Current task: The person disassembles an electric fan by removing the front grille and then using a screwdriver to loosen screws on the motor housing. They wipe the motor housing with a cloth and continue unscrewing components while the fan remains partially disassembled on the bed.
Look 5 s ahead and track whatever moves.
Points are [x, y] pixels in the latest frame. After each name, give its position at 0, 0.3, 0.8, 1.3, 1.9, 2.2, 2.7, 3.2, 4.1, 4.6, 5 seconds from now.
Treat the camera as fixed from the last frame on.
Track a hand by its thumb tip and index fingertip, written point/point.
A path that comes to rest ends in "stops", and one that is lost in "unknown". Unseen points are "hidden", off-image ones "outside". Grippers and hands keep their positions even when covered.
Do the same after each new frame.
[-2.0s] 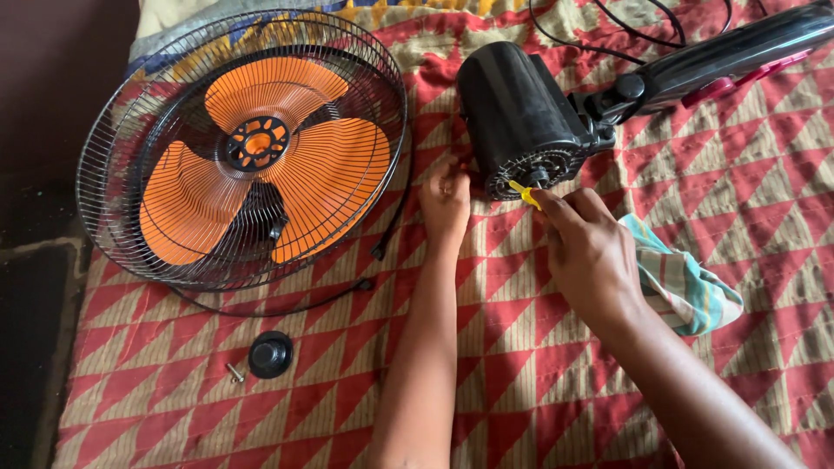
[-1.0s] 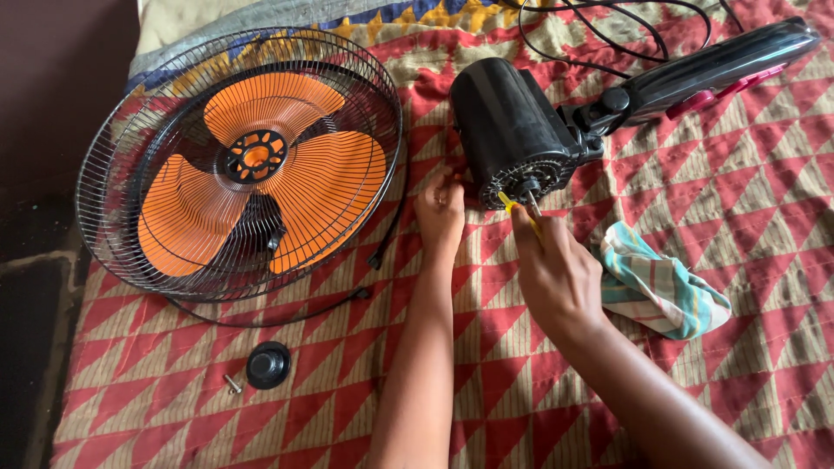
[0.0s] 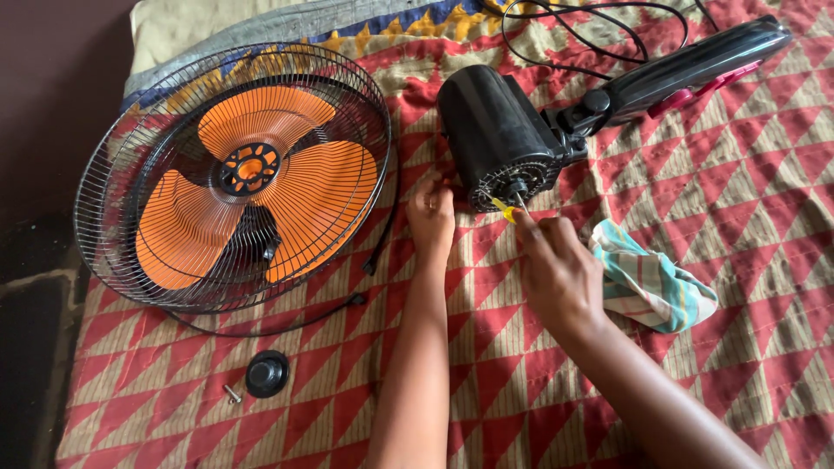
yellow-handled screwdriver: [508, 212] [508, 205] [511, 217] [495, 207] [510, 209] [497, 205] [517, 214] [507, 212] [503, 203] [525, 220] [538, 230]
left hand: [444, 191]/[443, 174] [444, 191]/[442, 174] [445, 189]/[442, 172] [445, 191]/[442, 173] [445, 190]/[440, 170] [445, 190]/[440, 171] [445, 189]/[442, 171] [446, 189]/[442, 170] [447, 188]/[442, 171] [446, 188]/[446, 173] [469, 197]/[466, 194]
right hand: [529, 244]/[517, 211] [534, 230]/[520, 198] [534, 242]/[522, 212] [519, 233]/[505, 201] [533, 238]/[519, 206] [522, 237]/[508, 205] [543, 245]/[529, 209] [523, 245]/[516, 214] [527, 231]/[510, 198] [558, 246]/[534, 214] [557, 249]/[553, 228]

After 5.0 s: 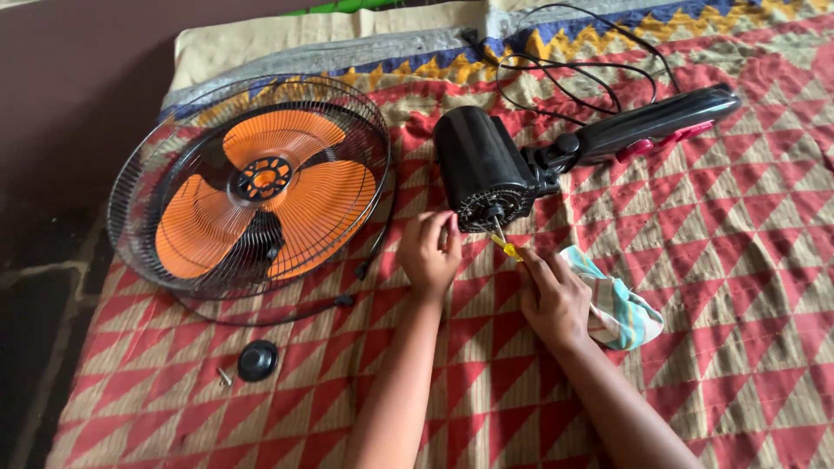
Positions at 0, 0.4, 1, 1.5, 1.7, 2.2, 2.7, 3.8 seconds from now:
yellow-handled screwdriver: [509, 249] [518, 245] [518, 246] [523, 236] [518, 239] [512, 237] [508, 235] [508, 226]
right hand: [526, 268]/[522, 248] [533, 264]/[533, 245] [534, 263]/[534, 244] [531, 257]/[538, 240] [527, 256]/[533, 240] [524, 258]/[526, 237] [515, 254]/[522, 235] [518, 248]/[522, 223]

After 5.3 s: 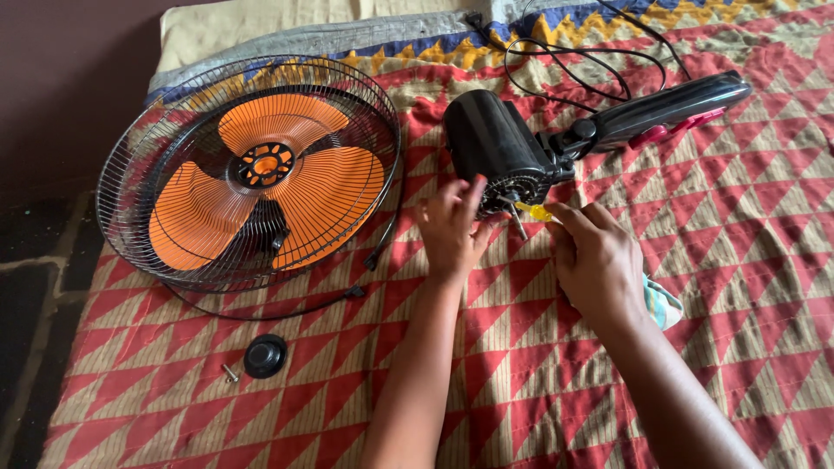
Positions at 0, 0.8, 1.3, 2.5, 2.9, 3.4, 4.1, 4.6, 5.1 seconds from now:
yellow-handled screwdriver: [538, 212] [546, 211] [539, 214] [535, 218] [535, 218] [533, 216] [536, 221] [522, 221] [544, 236]
left hand: [497, 213]/[476, 183] [457, 197]/[451, 200] [488, 202]/[486, 176] [483, 201]/[485, 176] [484, 201]/[486, 175] [485, 202]/[487, 175] [485, 202]/[487, 176] [484, 202]/[486, 175] [488, 192]/[488, 174]
right hand: [555, 228]/[550, 209] [557, 227]/[561, 205] [548, 234]/[553, 207] [545, 242]/[542, 209] [544, 242]/[542, 208] [537, 235]/[541, 205] [542, 243]/[541, 210] [534, 237]/[529, 216] [549, 261]/[552, 232]

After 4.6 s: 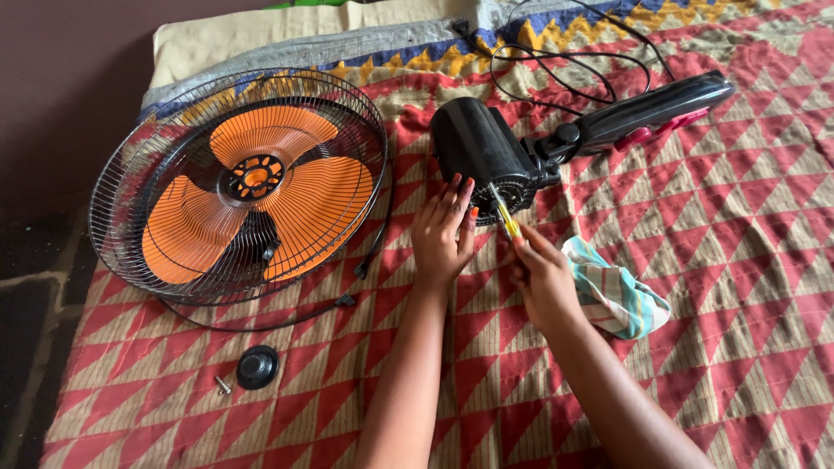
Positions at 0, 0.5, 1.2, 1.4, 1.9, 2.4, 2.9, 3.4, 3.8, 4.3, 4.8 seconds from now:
yellow-handled screwdriver: [509, 224] [532, 239] [585, 224] [565, 249] [450, 186] [515, 224] [508, 221] [510, 219] [501, 222] [498, 224] [501, 232]
teal and white striped cloth: [618, 293] [618, 293] [618, 293] [605, 301] [495, 162] [488, 261] [487, 266] [485, 265] [481, 266] stops
left hand: [470, 208]/[470, 180] [473, 197]/[472, 179] [429, 188]/[431, 198] [446, 226]/[434, 203] [436, 230]/[416, 205] [467, 234]/[455, 234] [466, 240]/[462, 230] [467, 243]/[462, 230] [472, 239]/[462, 229] stops
right hand: [521, 240]/[517, 219] [537, 263]/[539, 235] [583, 246]/[601, 242] [557, 288]/[582, 251] [464, 212]/[473, 160] [524, 246]/[529, 242] [515, 237]/[516, 219] [515, 233]/[516, 212] [504, 233]/[509, 217] [500, 233]/[508, 221] [503, 247]/[509, 229]

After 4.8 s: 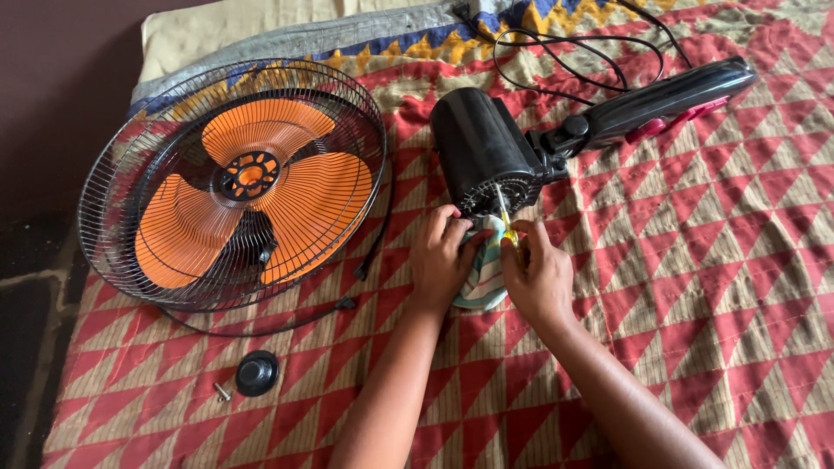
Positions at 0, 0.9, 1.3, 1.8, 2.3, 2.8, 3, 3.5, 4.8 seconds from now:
yellow-handled screwdriver: [508, 231] [516, 238] [508, 219] [504, 222] [504, 230] [506, 226] [505, 222] [509, 218] [522, 212]
left hand: [480, 234]/[467, 224] [430, 213]/[421, 210] [449, 217]/[442, 195] [468, 232]/[468, 190] [467, 233]/[467, 192] [463, 232]/[468, 191] [463, 233]/[467, 191] [464, 232]/[467, 191] [473, 218]/[469, 186]
right hand: [510, 246]/[516, 227] [522, 256]/[524, 238] [517, 235]/[514, 217] [510, 237]/[512, 221] [507, 245]/[508, 229] [510, 241]/[509, 222] [509, 239]/[510, 220] [521, 240]/[513, 207] [539, 232]/[526, 206]

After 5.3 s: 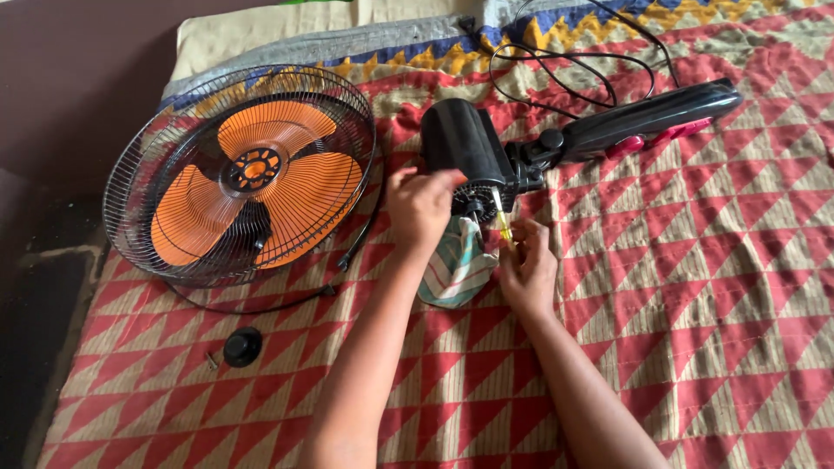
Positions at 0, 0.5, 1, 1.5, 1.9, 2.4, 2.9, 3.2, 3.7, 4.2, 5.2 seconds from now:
yellow-handled screwdriver: [504, 232] [487, 224] [489, 224] [498, 225] [496, 226] [496, 226] [501, 226] [533, 221] [531, 224] [497, 226] [491, 222]
left hand: [449, 179]/[449, 178] [452, 202]/[447, 174] [451, 203]/[449, 175] [451, 202]/[449, 175] [451, 203]/[449, 177] [452, 203]/[449, 177] [457, 205]/[452, 178] [472, 196]/[468, 179] [452, 176]/[449, 177] [460, 190]/[455, 174] [455, 191]/[449, 172]
right hand: [510, 248]/[516, 223] [494, 238]/[491, 213] [499, 234]/[492, 210] [514, 230]/[501, 212] [510, 233]/[497, 215] [508, 229]/[496, 214] [519, 233]/[503, 212] [543, 230]/[536, 206] [523, 231]/[537, 206] [504, 244]/[503, 211] [497, 237]/[497, 216]

